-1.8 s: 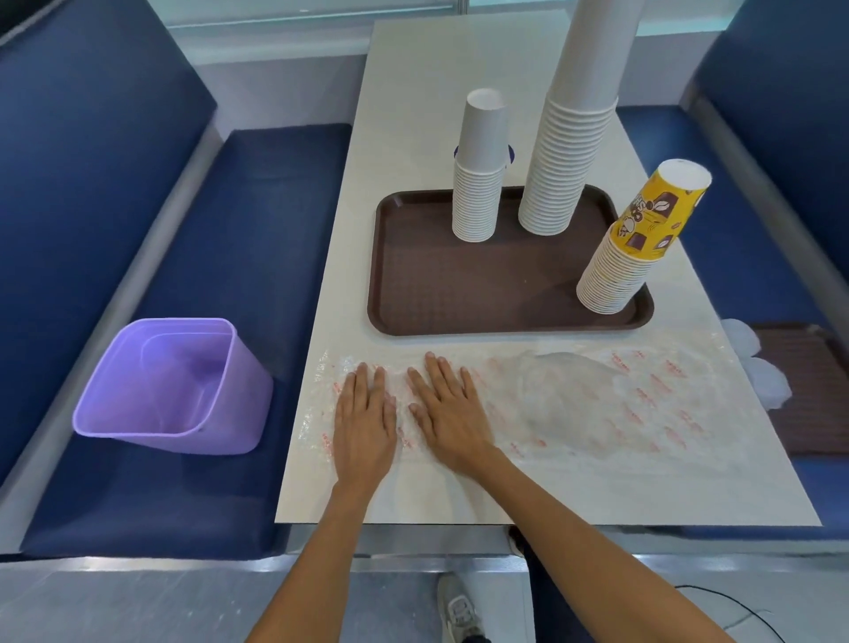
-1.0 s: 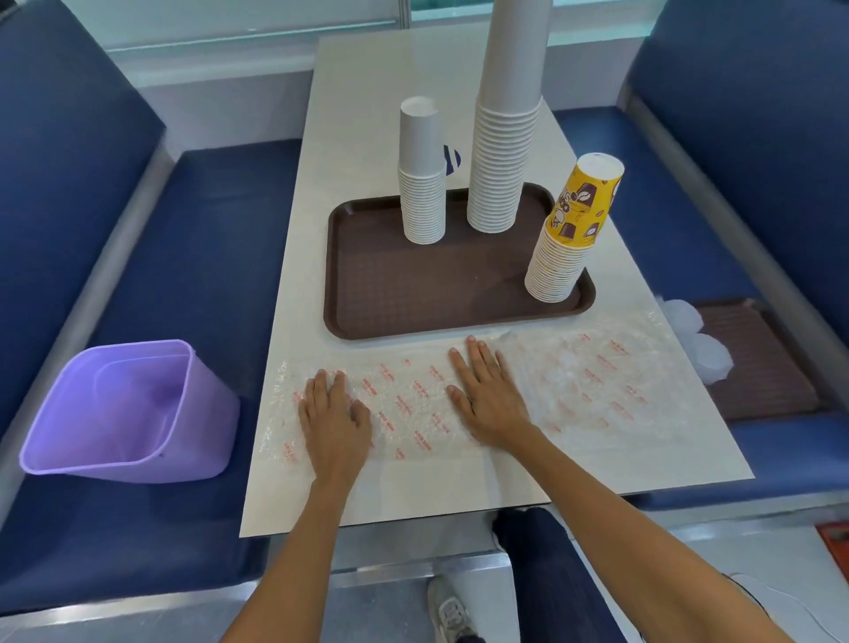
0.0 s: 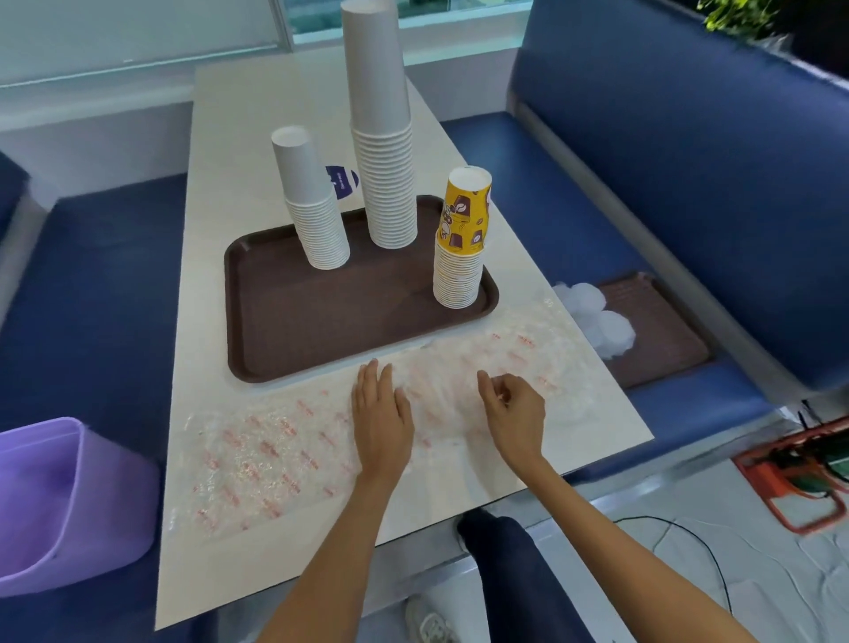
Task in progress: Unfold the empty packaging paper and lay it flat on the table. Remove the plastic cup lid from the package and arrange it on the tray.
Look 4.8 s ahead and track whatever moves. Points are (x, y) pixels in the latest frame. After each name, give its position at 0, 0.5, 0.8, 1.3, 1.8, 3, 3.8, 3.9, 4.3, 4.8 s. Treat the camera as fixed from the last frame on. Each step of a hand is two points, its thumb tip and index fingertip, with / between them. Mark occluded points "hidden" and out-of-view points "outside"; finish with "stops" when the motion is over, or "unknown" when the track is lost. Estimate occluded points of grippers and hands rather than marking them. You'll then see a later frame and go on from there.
clear plastic wrapper with red print: (398, 414) (381, 423) (380, 425) (377, 422) (381, 422) stops
left hand: (392, 388)/(385, 370) (413, 391)/(394, 381) (412, 391)/(395, 380) (413, 391)/(396, 381) (420, 393)/(398, 382) (452, 394)/(405, 360) (548, 299)/(540, 288) (578, 289)/(567, 281) (634, 276)/(608, 272) (610, 336)/(561, 317)
right hand: (484, 371)/(488, 403) (553, 331)/(541, 356) (516, 292)/(511, 341) (549, 303)/(531, 325) (572, 345)/(574, 360) (501, 358)/(513, 324) (585, 274)/(574, 299) (610, 272)/(598, 300) (669, 267)/(660, 292) (601, 309)/(583, 325)

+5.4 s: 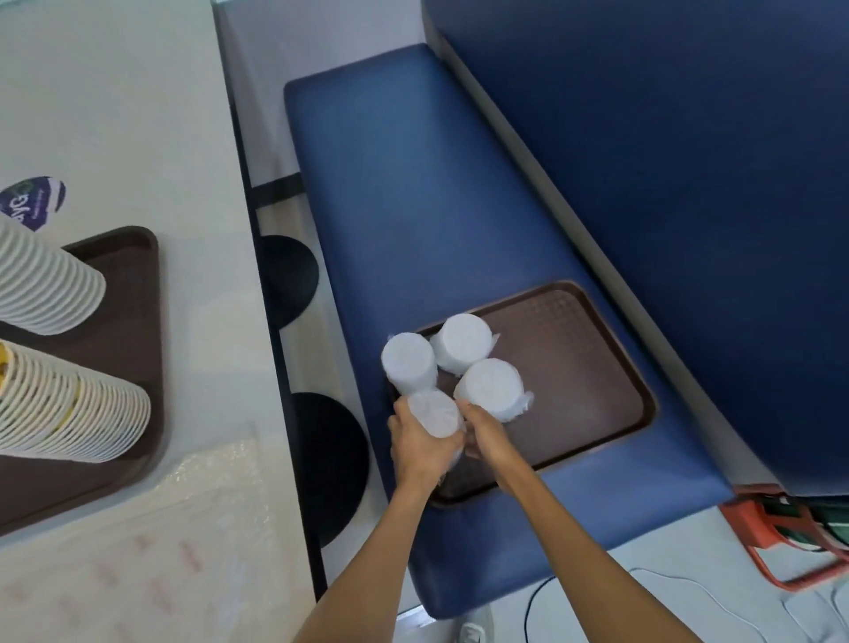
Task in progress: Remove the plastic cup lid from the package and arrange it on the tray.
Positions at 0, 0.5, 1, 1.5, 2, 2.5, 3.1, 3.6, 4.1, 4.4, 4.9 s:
plastic sleeve of cup lids: (435, 419) (362, 420) outside outside outside outside outside outside outside outside outside
left hand: (469, 428)/(411, 396) (388, 405)/(292, 325) outside outside outside outside outside outside outside outside outside
right hand: (459, 406)/(444, 412) (381, 476)/(377, 378) outside outside outside outside outside outside outside outside outside

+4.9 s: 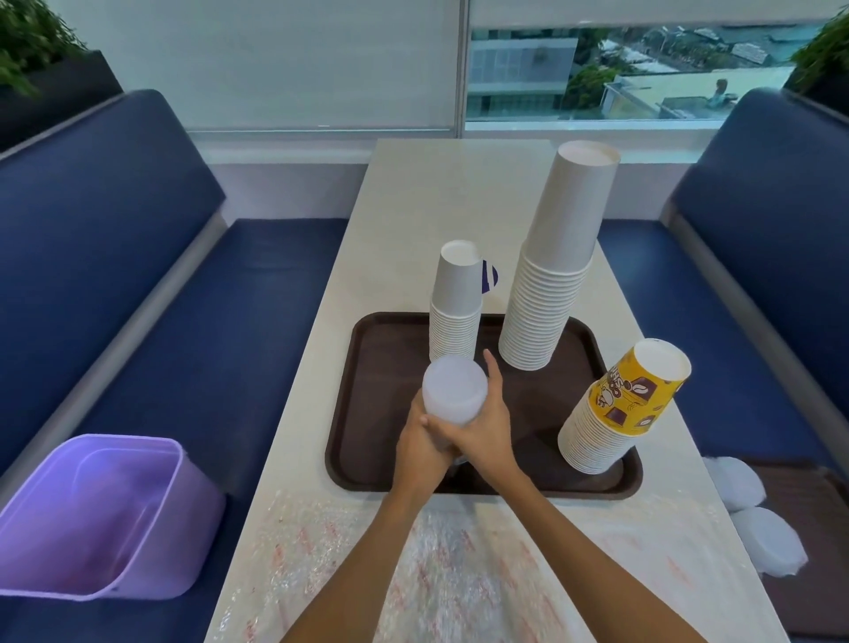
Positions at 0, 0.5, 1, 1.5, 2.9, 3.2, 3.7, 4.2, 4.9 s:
plastic sleeve of cup lids: (454, 400) (453, 407) (453, 422) (456, 409) (452, 391) (443, 423) (445, 425) (449, 396) (450, 389)
translucent plastic cup lid: hidden hidden (467, 379) (432, 318) (402, 340) (402, 340) (402, 340) (402, 340) hidden
translucent plastic cup lid: hidden hidden hidden hidden hidden (454, 373) (461, 371) (385, 324) (398, 339)
left hand: (465, 428)/(431, 387) (436, 366)/(429, 331) (479, 406)/(466, 344) (452, 336)/(429, 288) (437, 338)/(429, 320) (468, 398)/(454, 340) (469, 393)/(455, 336) (402, 340)/(370, 301) (412, 362)/(384, 319)
right hand: (419, 418)/(482, 350) (429, 417)/(466, 366) (425, 410)/(467, 359) (430, 413)/(469, 361) (427, 403)/(464, 351) (428, 416)/(445, 365) (424, 414)/(447, 366) (427, 403)/(461, 352) (428, 400)/(461, 348)

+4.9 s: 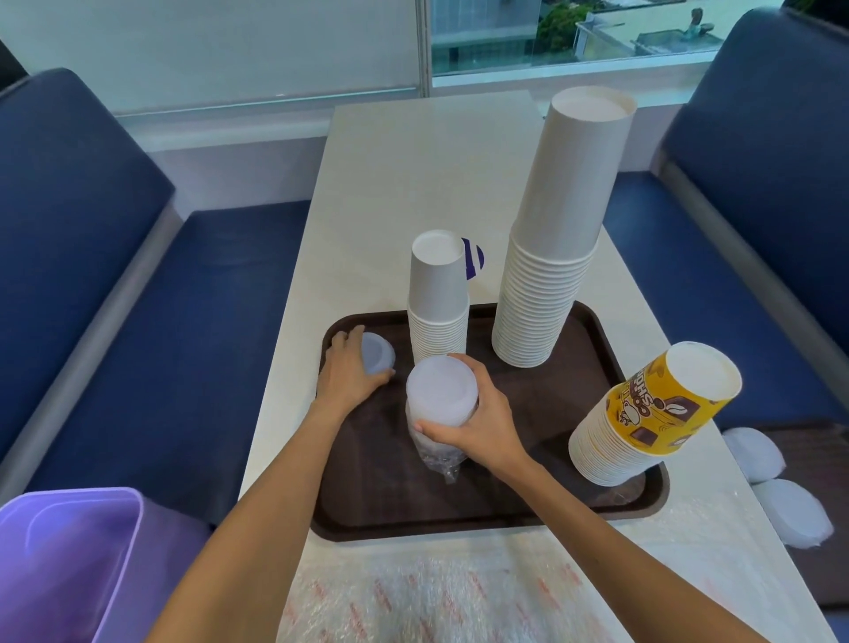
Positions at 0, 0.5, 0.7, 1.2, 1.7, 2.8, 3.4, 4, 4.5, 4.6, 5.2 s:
plastic sleeve of cup lids: (440, 408) (440, 407) (441, 407) (439, 414) (438, 446) (443, 424) (444, 420) (443, 418) (443, 414) (443, 415) (438, 420)
translucent plastic cup lid: hidden hidden hidden hidden (445, 402) (349, 356) (370, 344) (370, 342) (370, 342) (370, 341) (364, 354)
left hand: (395, 371)/(359, 323) (397, 365)/(363, 322) (387, 359)/(363, 329) (425, 365)/(412, 338) (460, 422)/(438, 350) (375, 367)/(342, 330) (390, 361)/(353, 320) (390, 363)/(354, 319) (393, 360)/(351, 312) (392, 358)/(350, 313) (417, 379)/(411, 350)
right hand: (415, 425)/(449, 358) (416, 426)/(449, 359) (416, 424)/(447, 361) (411, 429)/(448, 361) (421, 435)/(441, 375) (427, 439)/(449, 373) (427, 439)/(448, 372) (432, 440)/(455, 374) (431, 438)/(452, 365) (428, 444)/(459, 359) (415, 443)/(456, 374)

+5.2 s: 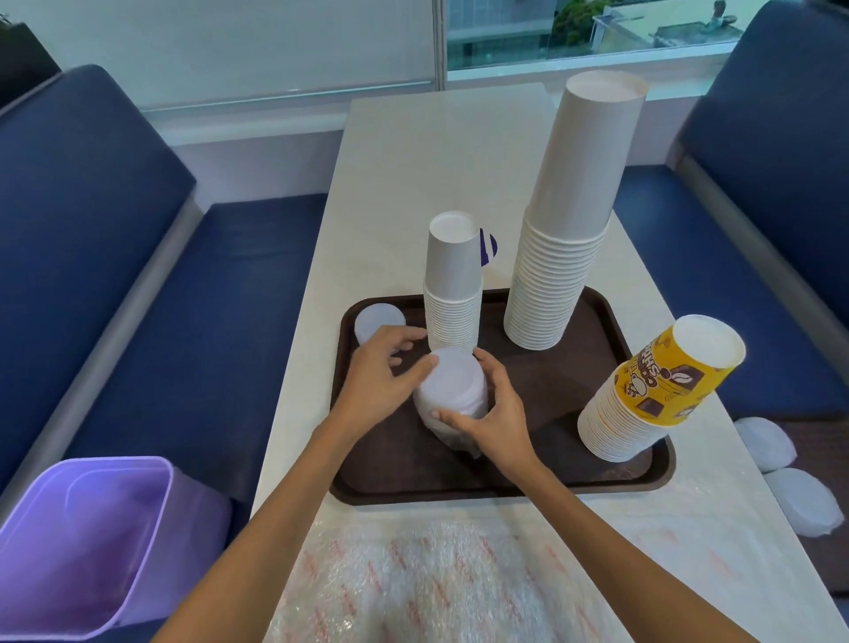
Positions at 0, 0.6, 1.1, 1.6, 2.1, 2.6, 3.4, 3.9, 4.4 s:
plastic sleeve of cup lids: (451, 395) (452, 422) (450, 415) (449, 394) (454, 386) stops
translucent plastic cup lid: hidden (457, 380) (455, 364) (370, 322) (389, 317) (392, 315) (381, 315) (374, 316) (374, 316)
left hand: (432, 354)/(427, 327) (467, 401)/(451, 340) (471, 374)/(448, 325) (390, 332)/(352, 299) (403, 335)/(372, 296) (409, 334)/(380, 295) (394, 335)/(383, 295) (410, 320)/(415, 312) (427, 360)/(431, 358)
right hand: (430, 415)/(469, 352) (436, 417)/(459, 358) (434, 414)/(456, 357) (442, 411)/(459, 353) (448, 404)/(464, 347) (447, 404)/(463, 345) (449, 405)/(463, 348) (438, 414)/(477, 336) (443, 418)/(464, 362)

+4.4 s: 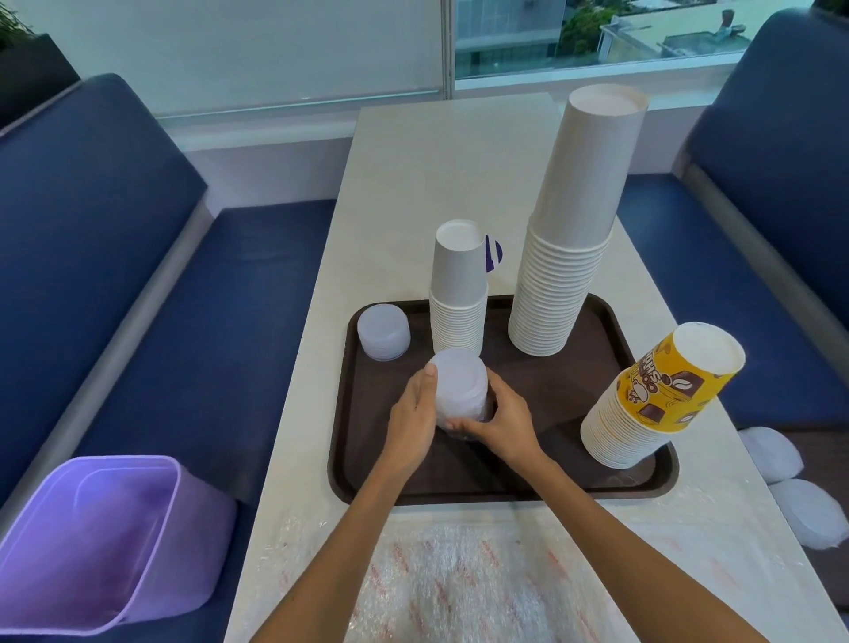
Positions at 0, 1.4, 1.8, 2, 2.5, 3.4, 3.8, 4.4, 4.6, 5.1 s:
plastic sleeve of cup lids: (458, 390) (459, 417) (460, 418) (460, 419) (451, 398) (451, 397) (451, 398) (451, 398) (451, 398) (457, 402)
translucent plastic cup lid: hidden (466, 376) (467, 373) (467, 370) (417, 339) (391, 316) (390, 317) (383, 318) stops
left hand: (431, 364)/(435, 361) (478, 395)/(460, 344) (482, 388)/(460, 332) (482, 383)/(460, 329) (439, 346)/(410, 303) (407, 329)/(377, 293) (413, 336)/(373, 288) (402, 314)/(363, 275) (403, 336)/(395, 316) (468, 410)/(452, 350)
right hand: (447, 421)/(468, 367) (440, 418)/(463, 361) (439, 418)/(462, 362) (436, 421)/(464, 358) (430, 414)/(458, 359) (437, 415)/(456, 361) (435, 416)/(456, 361) (435, 415)/(459, 357) (435, 428)/(470, 351) (438, 428)/(461, 367)

